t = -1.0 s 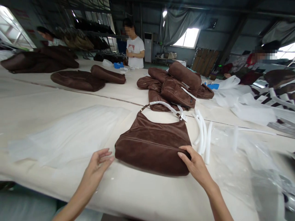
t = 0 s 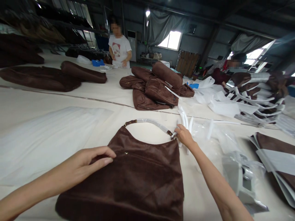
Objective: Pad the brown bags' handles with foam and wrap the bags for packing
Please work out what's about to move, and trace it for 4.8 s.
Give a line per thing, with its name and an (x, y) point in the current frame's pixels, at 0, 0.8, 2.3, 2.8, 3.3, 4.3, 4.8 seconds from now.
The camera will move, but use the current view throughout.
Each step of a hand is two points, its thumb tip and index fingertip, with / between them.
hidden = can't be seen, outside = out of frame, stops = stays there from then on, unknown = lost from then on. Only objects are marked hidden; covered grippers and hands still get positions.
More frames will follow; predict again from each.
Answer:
brown leather shoulder bag: (131, 178) (137, 177) (120, 163) (130, 155) (130, 151) (117, 167) (110, 171)
small white foam sheet: hidden hidden hidden hidden (219, 161) (182, 145) (173, 148)
left hand: (112, 161)/(110, 158) (163, 139)/(166, 141) (159, 138)/(158, 140) (172, 143)/(172, 145) (169, 141)/(168, 144) (164, 141)/(165, 143) (164, 142)/(166, 142)
right hand: (179, 134)/(174, 132) (175, 136)/(176, 139) (188, 162)/(184, 159) unknown

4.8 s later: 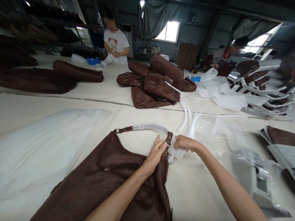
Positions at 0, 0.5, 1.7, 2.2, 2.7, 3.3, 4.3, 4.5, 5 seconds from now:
brown leather shoulder bag: (108, 181) (101, 195) (118, 174) (122, 169) (118, 172) (116, 176) (110, 180) (114, 178) (137, 163)
small white foam sheet: (177, 148) (175, 150) (162, 138) (161, 137) (158, 139) (162, 142) (162, 143) (164, 142) (167, 143)
left hand: (167, 143)/(169, 142) (168, 142)/(168, 137) (167, 139)/(163, 139) (165, 138)/(162, 137) (161, 138)/(160, 136) (164, 136)/(168, 140) (160, 141)/(163, 146) (163, 146)/(163, 150) (170, 144)/(167, 146)
right hand: (175, 148)/(176, 146) (172, 144)/(173, 142) (177, 138)/(173, 140) (166, 137)/(166, 143) (165, 137)/(164, 146) (163, 140)/(162, 144) (161, 146)/(163, 152) (163, 147)/(164, 151) (262, 187)/(258, 187)

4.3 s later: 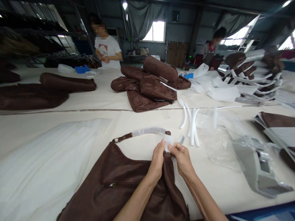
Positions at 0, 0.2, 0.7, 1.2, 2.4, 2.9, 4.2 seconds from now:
brown leather shoulder bag: (124, 187) (129, 185) (148, 166) (154, 166) (134, 174) (137, 170) (166, 170)
small white foam sheet: (169, 143) (170, 141) (173, 142) (178, 143) (178, 145) (177, 144) (175, 142)
left hand: (167, 142)/(170, 145) (171, 146)/(171, 150) (177, 143)/(174, 145) (181, 144)/(177, 145) (179, 145)/(177, 151) (177, 145)/(177, 150) (175, 141)/(171, 144)
right hand: (169, 146)/(171, 151) (170, 146)/(172, 151) (268, 168)/(264, 169) (276, 168)/(276, 176) (188, 150)/(189, 156) (180, 146)/(184, 152) (177, 143)/(174, 145)

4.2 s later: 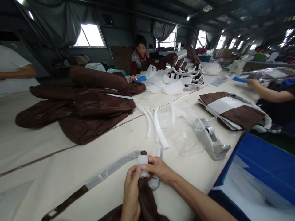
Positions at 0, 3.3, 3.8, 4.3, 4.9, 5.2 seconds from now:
brown leather shoulder bag: (141, 212) hidden outside outside outside outside
small white foam sheet: (143, 164) (151, 157) stops
small white foam sheet: hidden hidden (121, 196) (96, 215) (98, 219) outside
right hand: (144, 166)/(143, 168) (208, 135)/(205, 132) (117, 192)/(125, 188) (93, 206)/(95, 200) (114, 206)/(106, 191) (96, 212)/(101, 205)

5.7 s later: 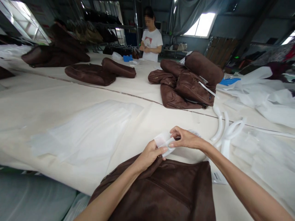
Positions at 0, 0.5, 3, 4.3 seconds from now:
brown leather shoulder bag: (159, 192) (159, 190) hidden (164, 183)
small white foam sheet: (165, 143) (169, 150) hidden (170, 142)
left hand: (170, 149)/(170, 145) (170, 150)/(166, 149) unknown
right hand: (171, 146)/(170, 137) (174, 148)/(169, 147) outside (171, 148)/(171, 152)

